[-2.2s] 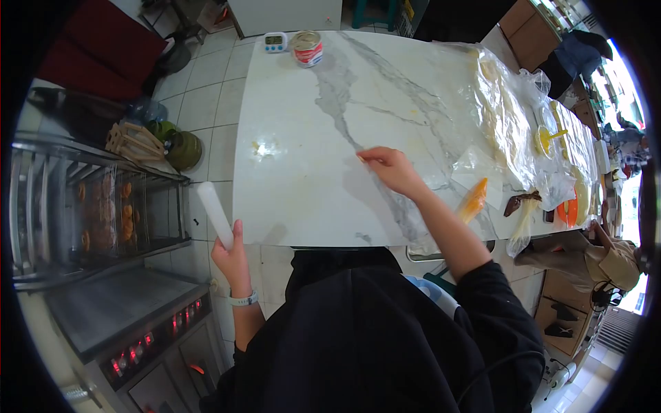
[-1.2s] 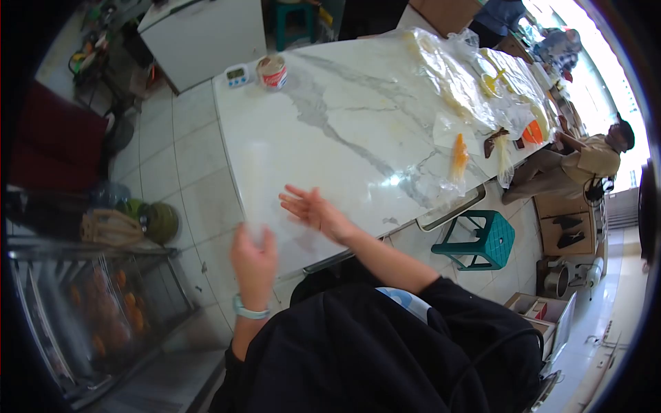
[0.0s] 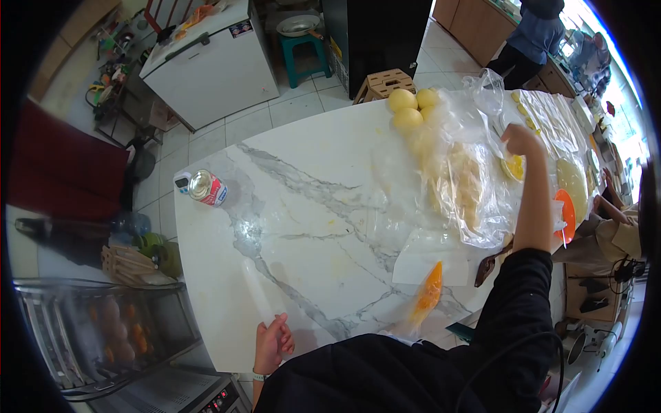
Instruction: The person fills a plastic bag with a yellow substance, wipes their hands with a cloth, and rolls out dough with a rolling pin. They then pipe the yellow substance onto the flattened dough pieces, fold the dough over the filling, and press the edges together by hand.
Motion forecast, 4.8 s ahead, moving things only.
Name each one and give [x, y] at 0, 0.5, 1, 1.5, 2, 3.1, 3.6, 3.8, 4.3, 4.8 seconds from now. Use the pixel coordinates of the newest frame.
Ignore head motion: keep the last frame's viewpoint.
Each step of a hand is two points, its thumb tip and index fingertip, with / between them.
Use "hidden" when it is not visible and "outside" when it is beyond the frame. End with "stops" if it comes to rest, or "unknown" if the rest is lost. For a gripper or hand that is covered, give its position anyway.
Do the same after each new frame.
white rolling pin: [259, 294] [254, 305] [212, 330] [239, 342] [257, 289] [287, 350] [276, 348] [276, 348] [276, 350] [264, 343]
yellow dough piece: [402, 100] [399, 98] [383, 69] [230, 332] [230, 332] [254, 323] [260, 321] [246, 331] [264, 304] [264, 304]
large clear plastic sheet: [465, 160] [436, 166] stops
left hand: [284, 311]/[281, 328] [276, 319]/[276, 336] [232, 338]/[236, 351] [235, 357]/[229, 350] [235, 284]/[230, 285] [260, 348]/[256, 340] [252, 351]/[245, 342] [252, 351]/[245, 343] [253, 352]/[247, 344] [249, 348]/[242, 338]
right hand: [503, 129]/[494, 119] [395, 105]/[389, 87] [401, 65]/[363, 51] [253, 353]/[234, 326] [276, 284]/[278, 269] [267, 301]/[267, 282] [261, 312]/[261, 300] [243, 324]/[242, 310] [296, 316]/[276, 312] [283, 329]/[280, 320]

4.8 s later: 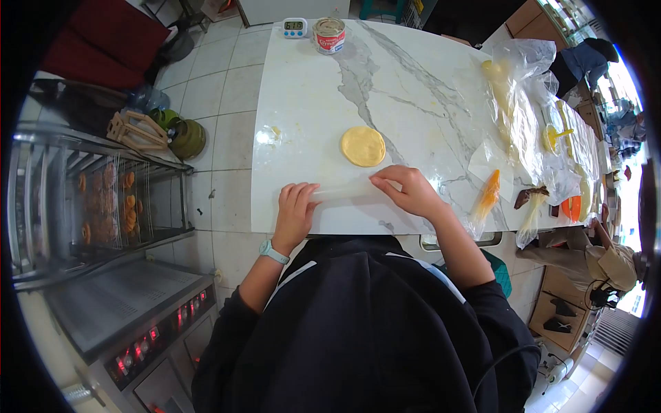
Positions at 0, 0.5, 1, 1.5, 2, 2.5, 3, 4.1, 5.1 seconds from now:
white rolling pin: [346, 191] [317, 176] [306, 185] [370, 164] [371, 132] [374, 180] [318, 205] hidden hidden
yellow dough piece: [362, 147] [364, 150] [378, 164] [372, 161] [372, 161] [372, 161] [367, 155] [371, 169] [356, 97]
left hand: [314, 201]/[318, 183] [291, 200]/[284, 186] [278, 207]/[267, 192] [349, 170]/[346, 155] [354, 119]/[339, 124] [350, 186]/[348, 166] [280, 222]/[276, 207] [367, 152]/[369, 144] [341, 100]/[350, 80]
right hand: [384, 172]/[379, 164] [362, 145]/[359, 133] [377, 155]/[376, 143] [397, 160]/[394, 154] [398, 113]/[402, 124] [410, 187]/[407, 179] [357, 162]/[365, 137] [374, 173]/[391, 157] [364, 104]/[370, 82]

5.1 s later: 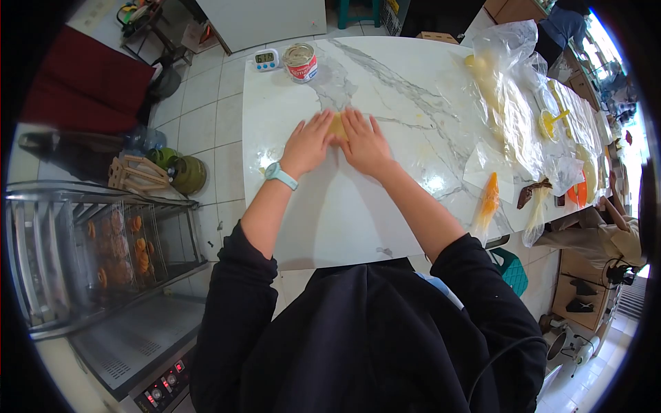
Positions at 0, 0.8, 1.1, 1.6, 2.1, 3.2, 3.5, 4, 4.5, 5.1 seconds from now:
white rolling pin: hidden [309, 170] [298, 194] [269, 213] [343, 233] [371, 200] [374, 227] [372, 252] [346, 268] [319, 271]
yellow dough piece: [472, 63] [472, 63] [469, 65] [455, 58] [370, 208] [370, 208] [370, 208] [370, 208] [371, 211] [381, 163]
large clear plastic sheet: [506, 101] [510, 86] [505, 102] stops
left hand: [322, 131]/[328, 109] [312, 173]/[289, 159] [302, 208]/[283, 198] [274, 223]/[258, 213] [330, 244]/[319, 227] [350, 191]/[345, 167] [355, 231]/[349, 200] [346, 257]/[353, 241] [317, 271]/[321, 257] [289, 274]/[289, 261]
right hand: [346, 131]/[349, 106] [482, 58]/[483, 55] [462, 66]/[464, 55] [467, 51]/[444, 42] [378, 237]/[371, 203] [396, 190]/[395, 169] [404, 227]/[403, 202] [395, 228]/[398, 214] [371, 198]/[376, 181] [377, 168]/[386, 162]

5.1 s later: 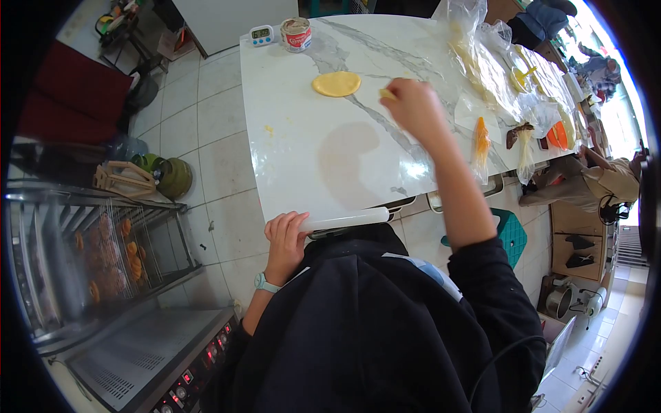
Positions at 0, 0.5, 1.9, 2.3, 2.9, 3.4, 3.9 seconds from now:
white rolling pin: [337, 220] [315, 232] [275, 173] [269, 180] [271, 175] [271, 175] [277, 165]
yellow dough piece: [388, 95] [329, 122] stops
yellow dough piece: hidden hidden [454, 31] [452, 27] outside [412, 90] [412, 90]
large clear plastic sheet: [480, 64] [480, 64] [480, 64] [480, 64] [480, 64] [480, 64] [467, 57]
left hand: [305, 230]/[305, 211] [289, 244]/[283, 229] [306, 181]/[304, 191] [301, 189]/[292, 192] [303, 186]/[300, 194] [300, 187]/[300, 194] [305, 181]/[299, 187]
right hand: [386, 98]/[392, 95] [297, 140]/[308, 110] [444, 29]/[442, 15] [455, 31]/[448, 23] outside [435, 87]/[417, 64] [426, 22]/[427, 17]

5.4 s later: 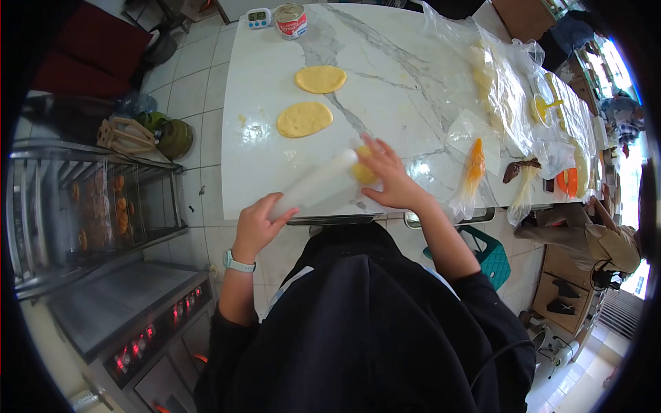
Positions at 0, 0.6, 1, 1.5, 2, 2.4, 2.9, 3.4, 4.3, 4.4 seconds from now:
white rolling pin: [312, 184] [372, 141] [377, 138] [371, 171] [363, 204] [328, 198] [332, 202] [324, 220] [295, 210] [294, 209]
yellow dough piece: [366, 165] [366, 160] [366, 160] [366, 160] [366, 160] [367, 164] [385, 169] [378, 150] [376, 150] [370, 153]
left hand: [294, 208]/[280, 194] [356, 139]/[346, 125] [356, 124]/[342, 131] [355, 164]/[349, 135] [343, 209]/[344, 186] [301, 199]/[305, 183] [299, 200]/[304, 183] [293, 213]/[298, 201] [271, 225]/[262, 211] [270, 224]/[261, 210]
right hand: [374, 176]/[360, 150] [397, 141]/[397, 131] [402, 122]/[404, 128] [394, 168]/[397, 142] [397, 203]/[398, 189] [369, 151]/[369, 136] [391, 158]/[394, 148] [344, 182]/[354, 161] [341, 195]/[343, 160] [343, 187]/[347, 152]

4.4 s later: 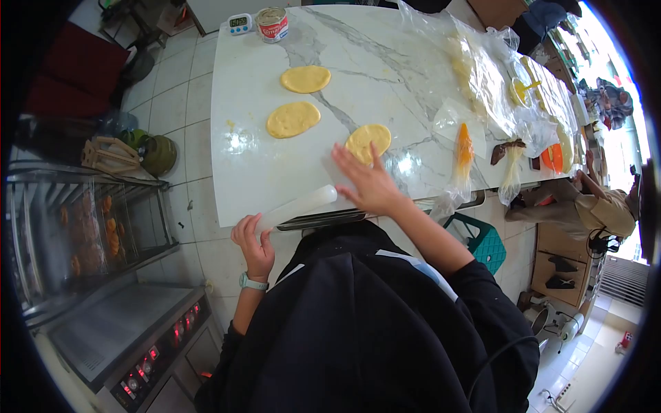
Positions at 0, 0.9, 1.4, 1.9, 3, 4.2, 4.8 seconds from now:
white rolling pin: [291, 209] [362, 125] [401, 86] stops
piping bag of orange-yellow filling: [464, 151] [464, 151] [489, 140] [486, 106] [318, 59] [332, 61] [293, 101]
left hand: [268, 227]/[257, 213] [328, 159]/[321, 142] [431, 114]/[426, 84] [476, 123]/[483, 106] [235, 175]/[225, 163] stops
right hand: [339, 182]/[339, 147] [392, 165]/[386, 141] [478, 148]/[476, 134] [415, 137]/[404, 116] [350, 22]/[338, 50] [361, 25]/[355, 48] [320, 56]/[320, 89]

